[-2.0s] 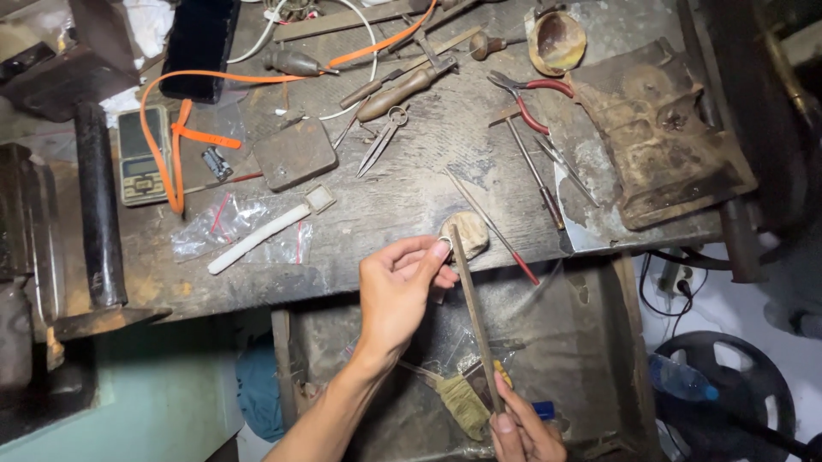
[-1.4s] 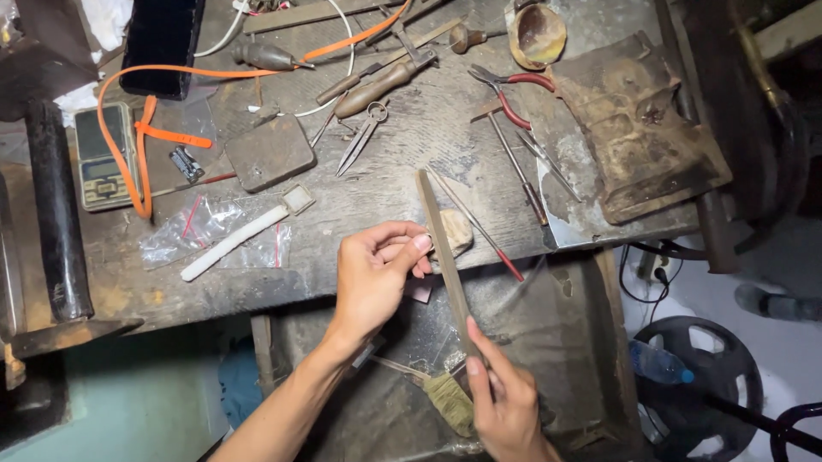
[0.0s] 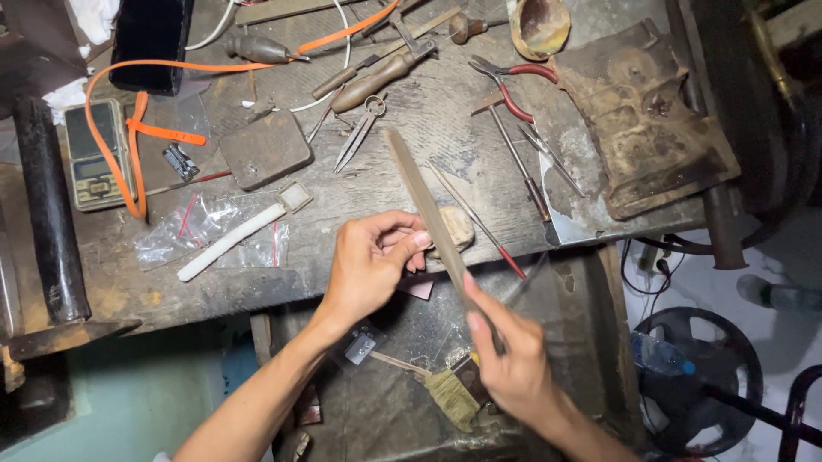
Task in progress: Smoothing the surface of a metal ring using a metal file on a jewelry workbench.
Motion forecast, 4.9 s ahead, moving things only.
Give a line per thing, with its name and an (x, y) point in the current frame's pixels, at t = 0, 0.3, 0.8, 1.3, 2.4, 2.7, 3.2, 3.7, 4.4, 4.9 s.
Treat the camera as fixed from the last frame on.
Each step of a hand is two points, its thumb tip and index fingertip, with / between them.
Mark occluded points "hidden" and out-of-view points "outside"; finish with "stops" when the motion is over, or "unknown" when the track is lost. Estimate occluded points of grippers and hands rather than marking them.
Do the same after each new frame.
long flat metal file: (446, 245) (421, 209) (475, 352) (422, 206) (476, 346) (439, 231) (479, 306) (444, 243) (433, 216) (478, 287)
right hand: (471, 321)/(470, 281) (457, 276)/(448, 235) (488, 413)/(489, 382) (453, 277)/(445, 237) (485, 403)/(490, 372) (466, 306)/(464, 264) (495, 375)/(495, 342) (470, 314)/(468, 274) (452, 293)/(451, 253) (495, 366)/(496, 329)

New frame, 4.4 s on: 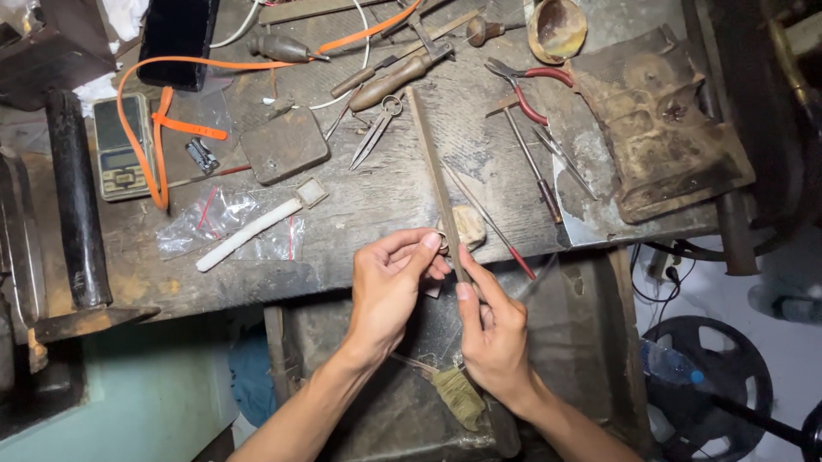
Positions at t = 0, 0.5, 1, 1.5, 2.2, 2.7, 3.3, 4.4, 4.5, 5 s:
long flat metal file: (446, 214) (488, 285) (457, 252) (479, 267) (436, 205) (480, 354) (454, 222) (443, 209) (445, 209) (445, 217)
right hand: (463, 290)/(463, 251) (503, 364)/(505, 328) (477, 323)/(477, 284) (495, 347)/(496, 309) (466, 274)/(459, 232) (492, 404)/(492, 374) (483, 301)/(478, 260) (461, 284)/(458, 242) (461, 285)/(459, 243) (467, 291)/(463, 247)

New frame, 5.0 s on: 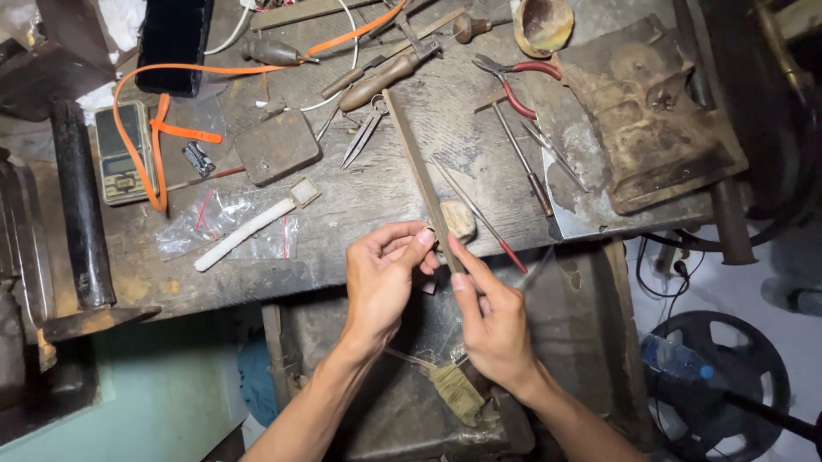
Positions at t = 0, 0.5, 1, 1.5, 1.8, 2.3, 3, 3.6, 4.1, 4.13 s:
long flat metal file: (435, 213) (473, 351) (424, 202) (474, 340) (430, 207) (477, 350) (434, 205) (436, 215) (466, 336) (463, 322)
right hand: (459, 285)/(453, 242) (488, 407)/(486, 375) (459, 270)/(450, 229) (484, 391)/(487, 359) (460, 278)/(452, 236) (492, 406)/(489, 374) (450, 280)/(448, 237) (458, 291)/(458, 248) (477, 390)/(475, 358) (474, 378)/(475, 344)

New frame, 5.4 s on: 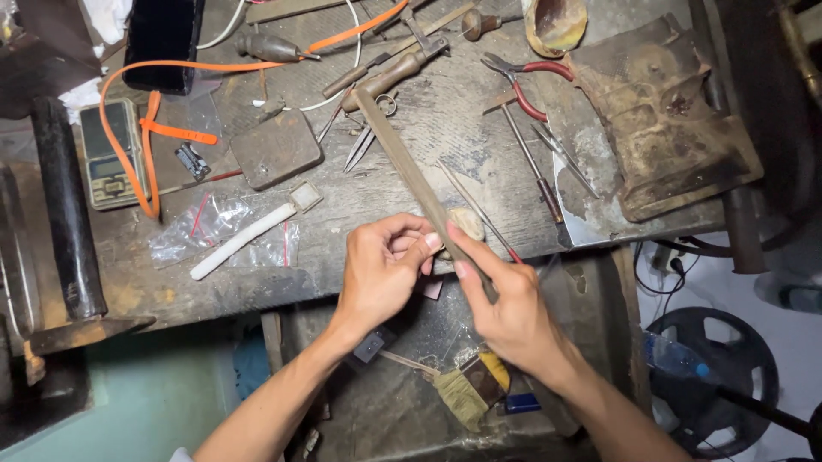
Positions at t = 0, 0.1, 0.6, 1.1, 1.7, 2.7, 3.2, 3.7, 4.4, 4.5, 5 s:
long flat metal file: (430, 204) (433, 208) (475, 330) (436, 204) (457, 236) (464, 258) (455, 250) (489, 319) (435, 212) (440, 209) (443, 214)
right hand: (463, 272)/(453, 228) (467, 278)/(458, 234) (486, 386)/(490, 351) (457, 277)/(452, 233) (480, 318)/(478, 275) (485, 334)/(480, 293) (475, 322)/(475, 280) (504, 389)/(502, 354) (460, 279)/(453, 236) (457, 284)/(454, 240) (460, 289)/(459, 245)

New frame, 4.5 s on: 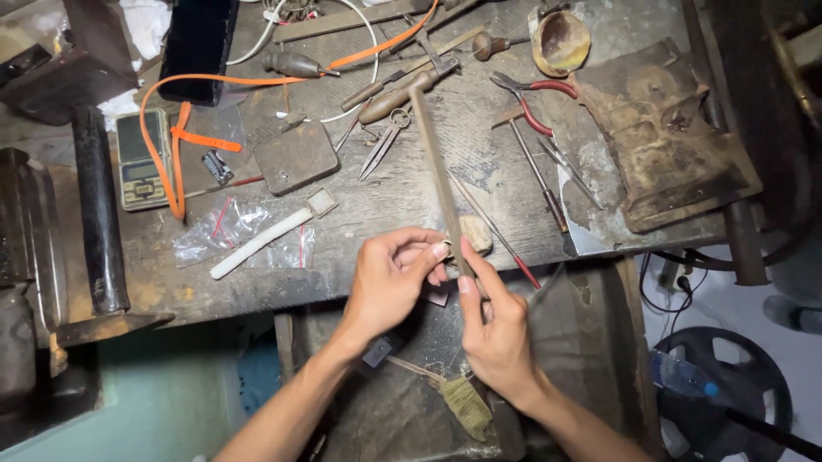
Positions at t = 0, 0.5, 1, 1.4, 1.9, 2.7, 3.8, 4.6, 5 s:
long flat metal file: (450, 214) (452, 219) (482, 357) (443, 212) (482, 354) (490, 356) (467, 238) (445, 217) (486, 358)
right hand: (465, 285)/(463, 244) (468, 291)/(467, 249) (494, 410)/(490, 377) (470, 276)/(462, 233) (493, 406)/(490, 374) (503, 419)/(499, 385) (484, 320)/(485, 278) (475, 283)/(468, 242) (499, 410)/(497, 379)

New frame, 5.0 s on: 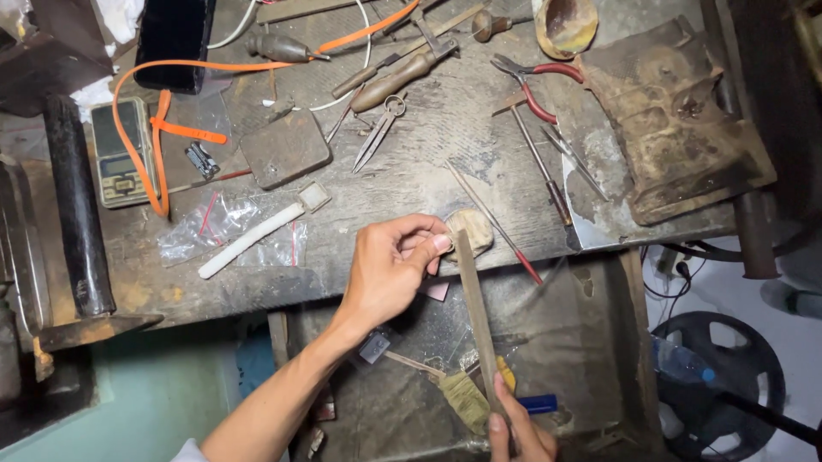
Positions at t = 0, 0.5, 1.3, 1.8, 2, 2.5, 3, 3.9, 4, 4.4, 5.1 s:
small metal ring: (447, 243) (450, 244) (451, 244) (449, 243) (448, 244) (445, 256) (437, 270) (436, 258) (438, 259) (439, 254) (449, 250)
long flat metal file: (488, 357) (457, 219) (457, 223) (480, 288) (449, 222) (512, 328) (506, 333) stops
left hand: (446, 243)/(451, 240) (448, 241)/(452, 238) (450, 240)/(451, 238) (450, 241)/(454, 236) (451, 242)/(451, 243) (441, 269)/(442, 248) (438, 275)/(446, 254) (434, 264)/(440, 236) (435, 264)/(442, 241) (433, 259)/(433, 236) (449, 253)/(447, 238)
right hand: (501, 411)/(499, 379) (485, 300)/(482, 257) (490, 302)/(484, 258) (495, 357)/(498, 316) (481, 288)/(473, 242) (523, 381)/(535, 354) (516, 382)/(532, 353) (512, 382)/(531, 352) (513, 382)/(531, 352) (514, 382)/(532, 351) (513, 389)/(529, 363)

